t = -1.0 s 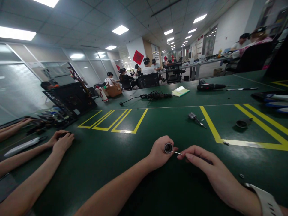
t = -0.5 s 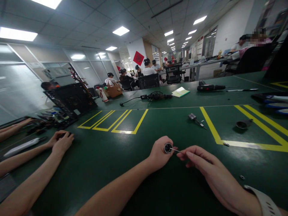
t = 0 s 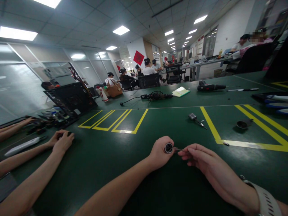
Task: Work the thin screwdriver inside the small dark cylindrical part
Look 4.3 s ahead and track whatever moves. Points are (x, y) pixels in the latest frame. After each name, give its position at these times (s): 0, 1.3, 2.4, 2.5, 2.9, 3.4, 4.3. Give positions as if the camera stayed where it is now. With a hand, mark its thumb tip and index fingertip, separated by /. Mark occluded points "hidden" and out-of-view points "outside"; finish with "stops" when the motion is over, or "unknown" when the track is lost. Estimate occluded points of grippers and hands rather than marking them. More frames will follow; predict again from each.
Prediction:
thin screwdriver with purple handle: (184, 151) (189, 153) (190, 157) (191, 158) (185, 154) (190, 157) (196, 150)
left hand: (175, 149)/(172, 150) (175, 153)/(174, 152) (174, 147)/(170, 148) (174, 148)/(170, 149) (176, 153)/(171, 152) (173, 149)/(169, 149) (165, 145)/(169, 146)
right hand: (188, 147)/(184, 150) (190, 147)/(189, 154) (185, 156)/(183, 160) (184, 157)/(182, 161) (186, 152)/(180, 156) (183, 155)/(179, 157) (190, 148)/(188, 149)

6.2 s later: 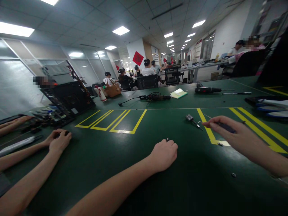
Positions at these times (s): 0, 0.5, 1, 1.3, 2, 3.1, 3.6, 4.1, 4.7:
thin screwdriver with purple handle: (220, 124) (201, 189) (172, 199) (163, 202) (153, 186) (175, 137) (213, 149) (236, 163) (181, 164)
dark metal cylindrical part with shaft: (167, 140) (176, 137) (232, 144) (233, 144) (227, 154) (227, 154) (209, 146) (223, 161) (202, 155)
dark metal cylindrical part with shaft: (191, 119) (191, 119) (191, 119) (191, 119) (191, 119) (145, 137) (150, 139) stops
left hand: (176, 153)/(175, 153) (184, 151)/(182, 149) (246, 167)/(246, 162) (248, 167)/(246, 162) (237, 138)/(234, 131) (145, 132)/(148, 131) (149, 136)/(151, 133) (153, 139)/(153, 135) (152, 138)/(153, 133)
right hand: (208, 126)/(206, 125) outside/(193, 199) (175, 210)/(163, 198) (157, 203)/(152, 189) (143, 201)/(139, 170) (169, 138)/(165, 139) (216, 158)/(205, 153) (215, 165)/(207, 156) (170, 163)/(175, 168)

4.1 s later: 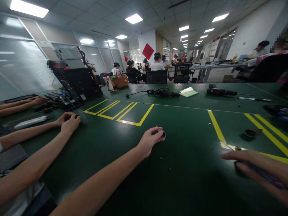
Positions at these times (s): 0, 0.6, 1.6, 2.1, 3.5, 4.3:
thin screwdriver with purple handle: (256, 169) (192, 161) (195, 165) (198, 172) (195, 173) (186, 168)
dark metal cylindrical part with shaft: (243, 164) (211, 124) stops
dark metal cylindrical part with shaft: (162, 134) (161, 133) (162, 134) (163, 134) (172, 149) (165, 139)
left hand: (162, 132)/(162, 129) (161, 132)/(163, 127) (161, 133)/(163, 128) (162, 133)/(164, 129) (174, 149)/(176, 142) (166, 141)/(167, 133)
right hand: (230, 167)/(221, 157) (182, 158)/(184, 164) (182, 161)/(184, 170) (183, 169)/(183, 178) (189, 173)/(179, 161) (178, 168)/(172, 165)

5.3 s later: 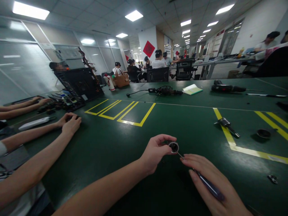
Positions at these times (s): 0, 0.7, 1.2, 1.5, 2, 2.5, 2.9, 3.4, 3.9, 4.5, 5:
thin screwdriver with purple handle: (200, 176) (197, 179) (196, 179) (196, 180) (197, 180) (190, 180) (194, 191) (202, 181) (200, 182) (198, 185) (202, 183)
dark metal cylindrical part with shaft: (173, 147) (171, 149) (171, 148) (171, 149) (167, 144) (167, 142) (169, 143) (174, 150) (174, 152) (173, 151) (177, 151)
left hand: (174, 151)/(176, 141) (174, 149)/(175, 143) (173, 148)/(175, 143) (173, 148)/(174, 144) (168, 143)/(171, 139) (169, 144)/(171, 137) (171, 146)/(172, 134) (177, 152)/(179, 141) (176, 150)/(178, 143) (175, 150)/(178, 145) (181, 158)/(182, 144)
right hand: (191, 177)/(183, 164) (190, 178)/(179, 166) (190, 181)/(179, 166) (190, 180)/(178, 165) (186, 178)/(178, 173) (184, 180)/(178, 182) (192, 188)/(181, 187) (194, 178)/(184, 167) (196, 181)/(183, 170) (196, 180)/(182, 172) (211, 187)/(203, 195)

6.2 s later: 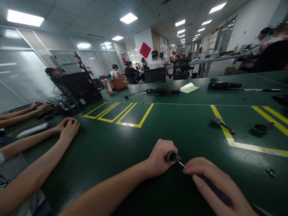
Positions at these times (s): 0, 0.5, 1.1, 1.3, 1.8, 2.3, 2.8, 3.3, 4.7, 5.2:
thin screwdriver with purple handle: (202, 180) (197, 166) (197, 164) (194, 168) (197, 166) (194, 165) (194, 164) (203, 177) (198, 160) (200, 166)
dark metal cylindrical part with shaft: (171, 157) (171, 157) (171, 156) (172, 156) (171, 156) (171, 157) (170, 155) (172, 158) (168, 148) (172, 154)
left hand: (181, 159)/(174, 160) (179, 159)/(175, 160) (179, 157)/(173, 158) (178, 157)/(174, 158) (180, 158)/(173, 158) (179, 158)/(174, 159) (179, 158)/(173, 158) (180, 161)/(175, 160) (169, 150)/(171, 150) (170, 152)/(173, 154)
right hand: (196, 177)/(187, 174) (200, 164)/(191, 168) (200, 159)/(190, 164) (195, 165)/(187, 171) (200, 160)/(192, 167) (198, 164)/(187, 168) (198, 157)/(190, 162) (192, 177)/(184, 175) (198, 155)/(190, 163) (194, 160)/(189, 170)

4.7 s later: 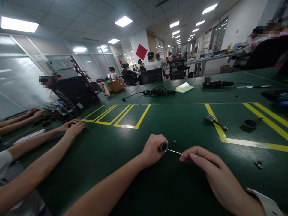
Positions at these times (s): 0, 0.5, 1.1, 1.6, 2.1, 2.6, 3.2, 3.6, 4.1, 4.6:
thin screwdriver with purple handle: (189, 157) (191, 162) (194, 164) (204, 161) (198, 148) (189, 145) (185, 165) (196, 163) (194, 157) (193, 159)
dark metal cylindrical part with shaft: (163, 148) (167, 153) (167, 154) (168, 151) (169, 156) (164, 147) (163, 146) (165, 147) (166, 148) (167, 149)
left hand: (164, 149)/(166, 149) (166, 151)/(168, 152) (166, 152)/(169, 153) (169, 151)/(168, 150) (170, 160)/(171, 152) (168, 157)/(169, 147) (165, 154)/(169, 143) (168, 155)/(172, 144) (169, 155)/(173, 143) (170, 157)/(174, 145)
right hand: (189, 152)/(182, 160) (186, 156)/(181, 167) (185, 160)/(180, 168) (195, 153)/(191, 162) (190, 147)/(188, 146) (182, 145)/(178, 138) (180, 167)/(171, 160) (185, 157)/(183, 168) (184, 154)/(180, 162) (184, 156)/(178, 161)

